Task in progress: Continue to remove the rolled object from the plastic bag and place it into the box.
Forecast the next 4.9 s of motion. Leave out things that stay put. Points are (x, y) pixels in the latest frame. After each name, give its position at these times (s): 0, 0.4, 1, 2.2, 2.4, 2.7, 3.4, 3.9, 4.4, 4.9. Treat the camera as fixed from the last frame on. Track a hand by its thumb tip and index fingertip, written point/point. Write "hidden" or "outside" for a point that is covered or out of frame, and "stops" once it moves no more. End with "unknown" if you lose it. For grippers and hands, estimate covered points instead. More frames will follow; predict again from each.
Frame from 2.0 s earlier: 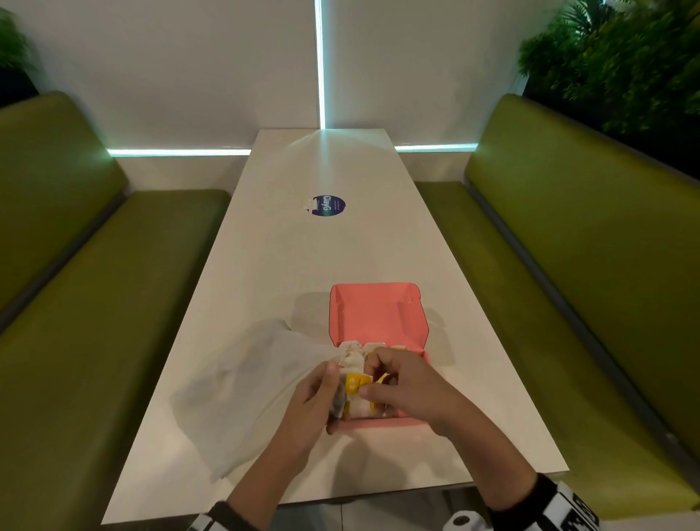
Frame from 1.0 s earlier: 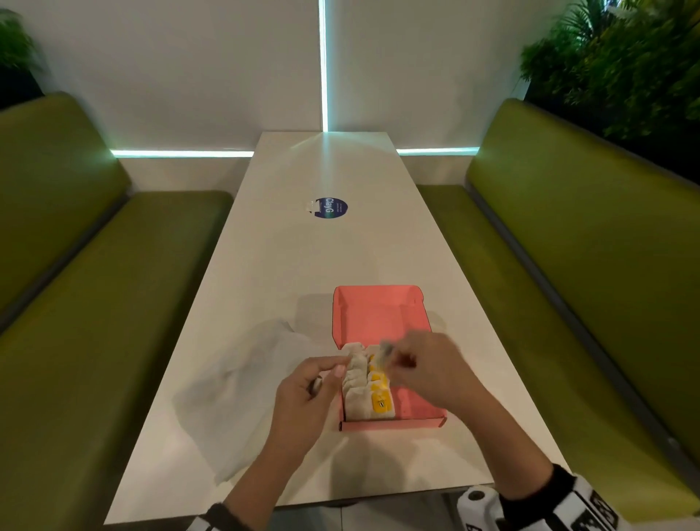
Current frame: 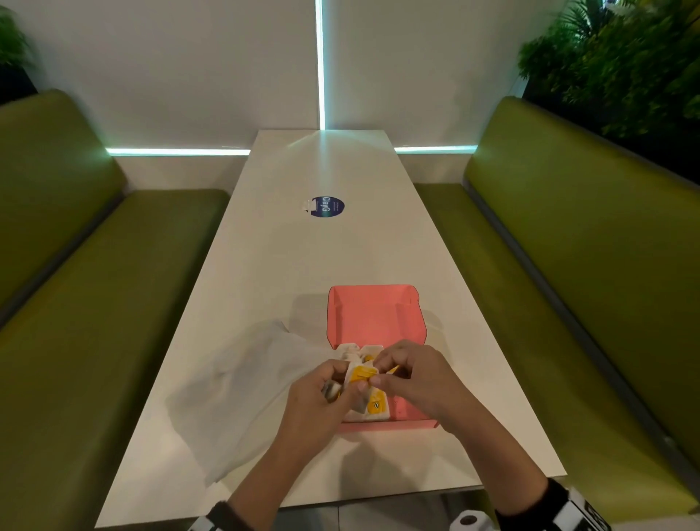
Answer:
white tea bag with yellow tag: (361, 378) (357, 370) (376, 373) (365, 371) (376, 383) (395, 367) (392, 379) stops
white tea bag with yellow tag: (330, 390) (327, 382) (336, 384) (331, 385) (337, 395) (339, 407) (344, 430) (347, 430) (348, 407) (350, 382)
left hand: (367, 381)/(364, 372) (362, 374)/(355, 371) (365, 382)/(371, 374) (357, 368)/(355, 376) (373, 382)/(366, 392) (364, 411)/(370, 397) (365, 420)/(372, 409) (363, 414)/(367, 404) (359, 409)/(368, 394) (361, 395)/(351, 351)
right hand: (370, 378)/(372, 377) (373, 384)/(376, 394) (369, 378)/(361, 360) (367, 391)/(363, 377) (371, 387)/(372, 370) (412, 355)/(415, 353) (400, 370)/(397, 364) (393, 374)/(391, 370) (395, 374)/(396, 378) (361, 390)/(364, 384)

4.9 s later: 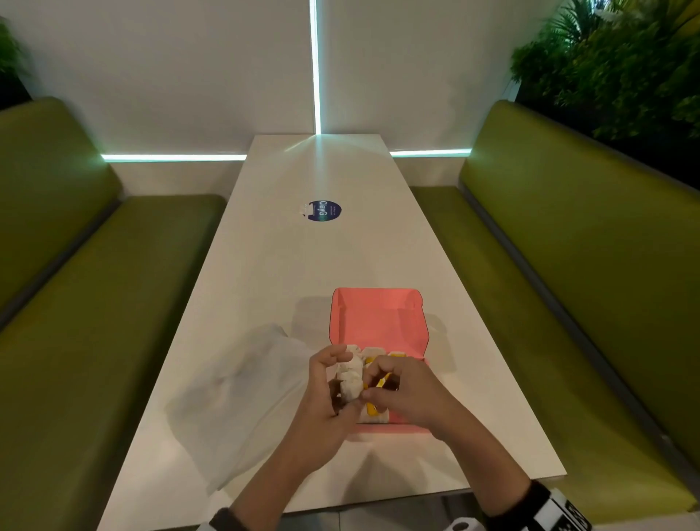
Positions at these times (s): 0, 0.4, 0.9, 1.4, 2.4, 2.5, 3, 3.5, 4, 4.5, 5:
white tea bag with yellow tag: (350, 385) (358, 383) (391, 329) (381, 424) (351, 374) (351, 372) (367, 374) (367, 373) (372, 383) (403, 385) (398, 389)
left hand: (362, 398)/(351, 354) (346, 382)/(351, 374) (338, 384)/(336, 364) (343, 378)/(354, 364) (345, 377)/(350, 373) (342, 377)/(345, 370) (364, 382)/(364, 375) (365, 369)/(359, 371) (367, 383)/(361, 363) (367, 425)/(375, 411) (365, 422)/(375, 411)
right hand: (362, 393)/(364, 388) (359, 385)/(363, 374) (396, 330)/(402, 332) (371, 406)/(371, 402) (368, 382)/(364, 382) (370, 377)/(365, 382) (363, 381)/(358, 359) (370, 402)/(364, 377) (368, 384)/(370, 377) (417, 377)/(411, 377) (407, 377)/(404, 382)

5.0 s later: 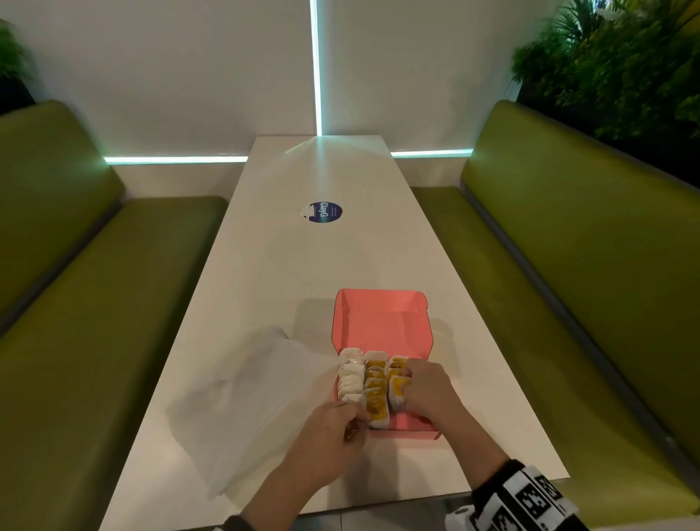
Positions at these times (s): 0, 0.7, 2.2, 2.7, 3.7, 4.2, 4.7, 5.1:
white tea bag with yellow tag: hidden hidden hidden hidden hidden (307, 373) (345, 366) (348, 387)
white tea bag with yellow tag: hidden hidden hidden hidden hidden (298, 388) (326, 385) (326, 378)
translucent white plastic bag: (244, 402) (244, 402) (255, 376) (256, 375) (257, 379) (250, 392) stops
left hand: (366, 425)/(376, 414) (370, 428)/(382, 417) (243, 407)/(209, 378) (243, 431)/(233, 371) (283, 414)/(244, 372) (292, 437)/(280, 403) (307, 370)/(320, 331) (335, 376)/(349, 365)
right hand: (408, 380)/(405, 384) (395, 394)/(395, 393) (291, 393)/(279, 367) (256, 412)/(248, 392) (285, 426)/(275, 398) (313, 386)/(309, 366) (341, 383)/(347, 362) (348, 387)/(360, 386)

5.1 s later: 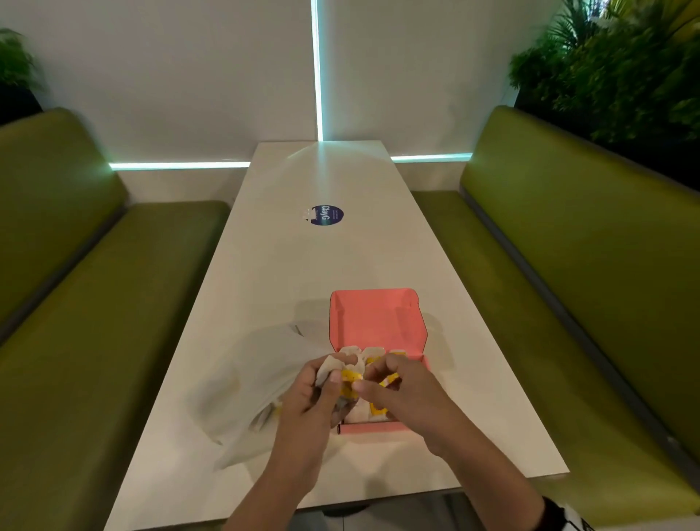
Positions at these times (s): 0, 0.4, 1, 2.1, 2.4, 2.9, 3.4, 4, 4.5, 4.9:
white tea bag with yellow tag: (350, 381) (379, 346) (381, 390) (375, 388) (370, 381) (358, 369) (379, 361) (372, 367) (370, 368) (378, 366)
white tea bag with yellow tag: (329, 372) (323, 393) (335, 392) (344, 388) (339, 385) (337, 380) (347, 382) (333, 376) (336, 383) hidden
left hand: (338, 371)/(351, 360) (339, 381)/(341, 373) (363, 377)/(371, 365) (388, 381)/(383, 379) (371, 375)/(375, 372) (364, 370)/(363, 369) (375, 372)/(375, 366) (364, 360)/(359, 361) (359, 363)/(362, 361) (373, 379)/(378, 384)
right hand: (350, 382)/(363, 380) (392, 349)/(398, 348) (390, 377)/(390, 377) (381, 378)/(380, 375) (392, 377)/(395, 374) (386, 367)/(383, 391) (379, 363)/(370, 347) (373, 387)/(377, 373) (372, 387)/(368, 375) (381, 376)/(385, 379)

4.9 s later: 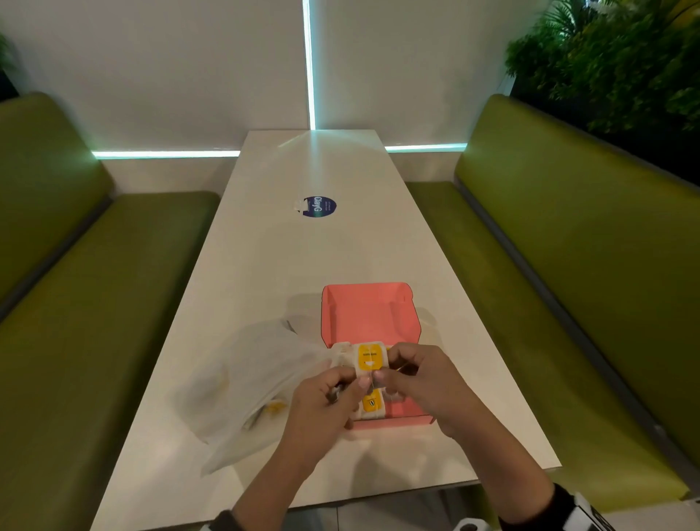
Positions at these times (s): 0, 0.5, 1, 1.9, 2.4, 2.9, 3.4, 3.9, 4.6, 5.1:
white tea bag with yellow tag: (371, 363) (399, 377) (391, 391) (388, 387) (388, 385) (384, 382) (384, 380) hidden hidden (392, 391)
white tea bag with yellow tag: hidden hidden hidden hidden hidden hidden hidden (349, 383) (380, 390) (388, 366)
left hand: (366, 377)/(370, 382) (364, 410)/(366, 397) (366, 408)/(365, 400) (367, 411)/(369, 398) (365, 411)/(368, 404) (365, 414)/(364, 414) (364, 414)/(365, 413) (354, 397)/(341, 342) (356, 374)/(362, 362) (345, 350)/(351, 337)
right hand: (373, 374)/(378, 377) (399, 380)/(402, 377) (394, 388)/(393, 375) (376, 401)/(385, 409) (393, 386)/(395, 386) (379, 380)/(381, 383) (381, 384)/(389, 393) (357, 393)/(354, 373) (365, 380)/(371, 376) (384, 354)/(390, 356)

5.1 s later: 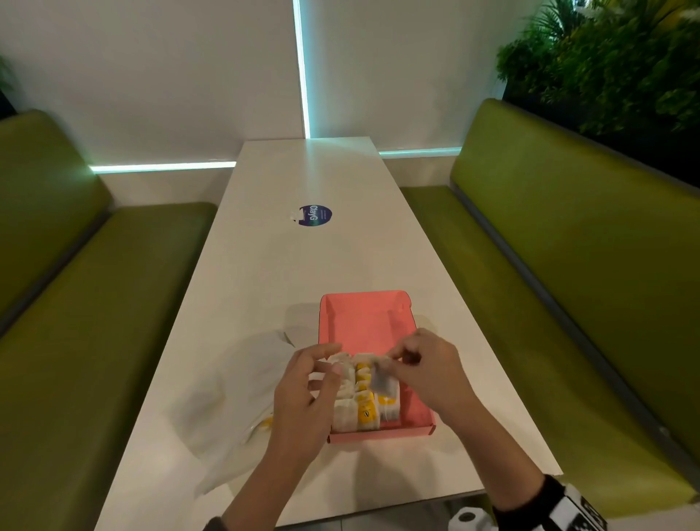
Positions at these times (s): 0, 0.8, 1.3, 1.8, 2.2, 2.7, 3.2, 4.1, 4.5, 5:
white tea bag with yellow tag: (383, 377) (371, 366) (376, 363) (382, 349) (364, 369) (379, 368) (382, 367) (385, 377) (389, 410) (385, 403)
left hand: (338, 362)/(344, 349) (344, 374)/(351, 362) (374, 406)/(374, 400) (359, 398)/(371, 373) (360, 369)/(367, 372) (357, 370)/(364, 356) (373, 383)/(358, 358) (369, 387)/(362, 363) (367, 426)/(371, 422) (365, 439)/(370, 444)
right hand: (378, 364)/(384, 367) (371, 369)/(375, 376) (372, 363)/(374, 369) (379, 350)/(381, 358) (359, 381)/(367, 355) (384, 356)/(386, 358) (386, 352)/(387, 354) (388, 379)/(393, 382) (402, 404)/(389, 399) (390, 390)/(393, 376)

